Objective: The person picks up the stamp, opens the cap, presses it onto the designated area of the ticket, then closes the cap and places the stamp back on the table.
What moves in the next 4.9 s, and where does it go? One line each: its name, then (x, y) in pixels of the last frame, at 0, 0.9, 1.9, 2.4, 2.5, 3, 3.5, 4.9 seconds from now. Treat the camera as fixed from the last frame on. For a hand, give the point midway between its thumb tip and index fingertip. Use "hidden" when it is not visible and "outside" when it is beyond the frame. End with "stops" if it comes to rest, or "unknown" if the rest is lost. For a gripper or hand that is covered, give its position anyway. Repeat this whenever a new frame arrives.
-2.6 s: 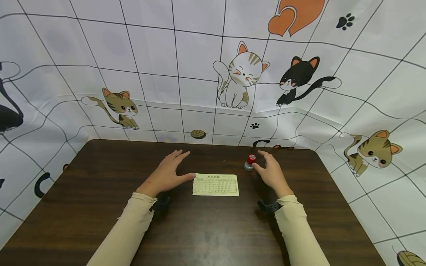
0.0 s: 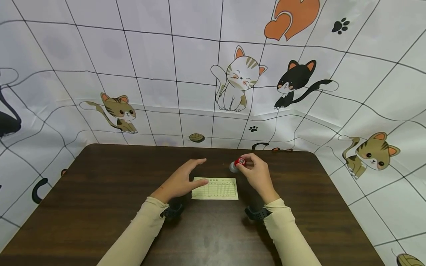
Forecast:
red and grey stamp: (238, 163) (233, 162) (222, 166) (218, 169) (218, 169) (217, 170) (219, 172) (223, 172)
translucent grey stamp cap: (233, 168) (225, 165) (212, 167) (209, 170) (208, 170) (206, 171) (208, 172) (212, 172)
right hand: (236, 162) (232, 162) (222, 166) (219, 169) (218, 169) (218, 170) (220, 173) (221, 173)

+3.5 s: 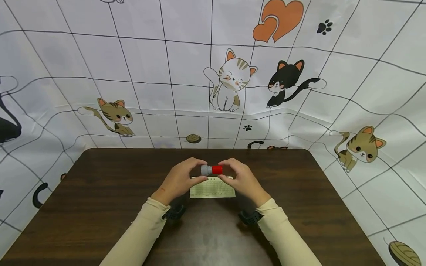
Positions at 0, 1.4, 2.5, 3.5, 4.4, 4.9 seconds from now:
red and grey stamp: (216, 170) (219, 170) (219, 171) (231, 166) (239, 162) (243, 163)
translucent grey stamp cap: (204, 171) (208, 170) (208, 171) (196, 166) (182, 162) (176, 164)
left hand: (205, 172) (206, 171) (206, 172) (196, 166) (182, 163) (175, 164)
right hand: (216, 171) (217, 171) (217, 172) (230, 167) (238, 164) (242, 165)

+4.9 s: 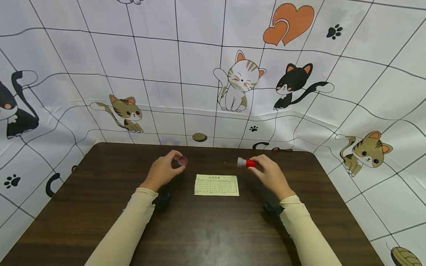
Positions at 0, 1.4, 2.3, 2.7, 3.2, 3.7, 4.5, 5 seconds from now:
red and grey stamp: (248, 163) (249, 168) (248, 168) (247, 167) (246, 170) stops
translucent grey stamp cap: (182, 161) (178, 168) stops
left hand: (181, 162) (178, 168) (178, 166) (190, 169) (201, 181) stops
right hand: (247, 164) (248, 169) (247, 169) (246, 169) (246, 172) stops

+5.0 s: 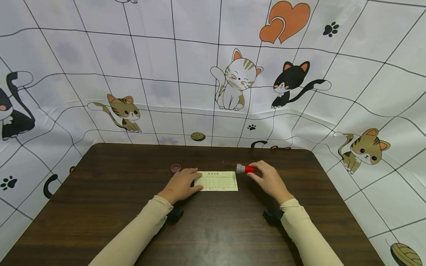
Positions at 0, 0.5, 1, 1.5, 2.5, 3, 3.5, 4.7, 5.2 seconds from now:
red and grey stamp: (246, 169) (248, 166) (249, 163) (244, 162) (233, 164) (231, 167) (229, 173) stops
right hand: (246, 171) (247, 167) (247, 164) (243, 163) (233, 162) (229, 164) (227, 171) (226, 176) (225, 176)

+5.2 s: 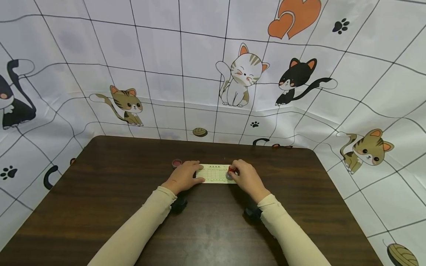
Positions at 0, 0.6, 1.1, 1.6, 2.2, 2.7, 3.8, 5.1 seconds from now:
red and grey stamp: (231, 171) (231, 171) (230, 171) (231, 171) (230, 172) (235, 164) (260, 154) (261, 156)
right hand: (227, 173) (227, 173) (227, 173) (227, 173) (227, 173) (232, 162) (261, 151) (262, 154)

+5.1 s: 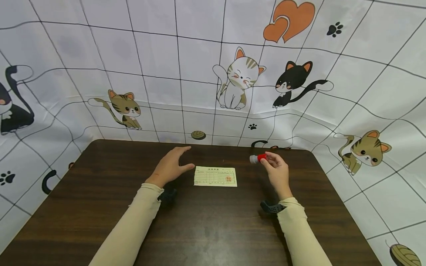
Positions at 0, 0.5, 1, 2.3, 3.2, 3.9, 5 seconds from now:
red and grey stamp: (259, 158) (259, 158) (259, 159) (254, 158) (244, 158) (236, 158) (226, 159)
translucent grey stamp cap: (175, 166) (175, 166) (175, 166) (178, 162) (188, 162) (198, 162) (205, 161)
left hand: (190, 156) (180, 156) (176, 161) (179, 163) (189, 163) (199, 162) (206, 161)
right hand: (260, 156) (261, 156) (260, 156) (256, 156) (245, 155) (237, 156) (228, 157)

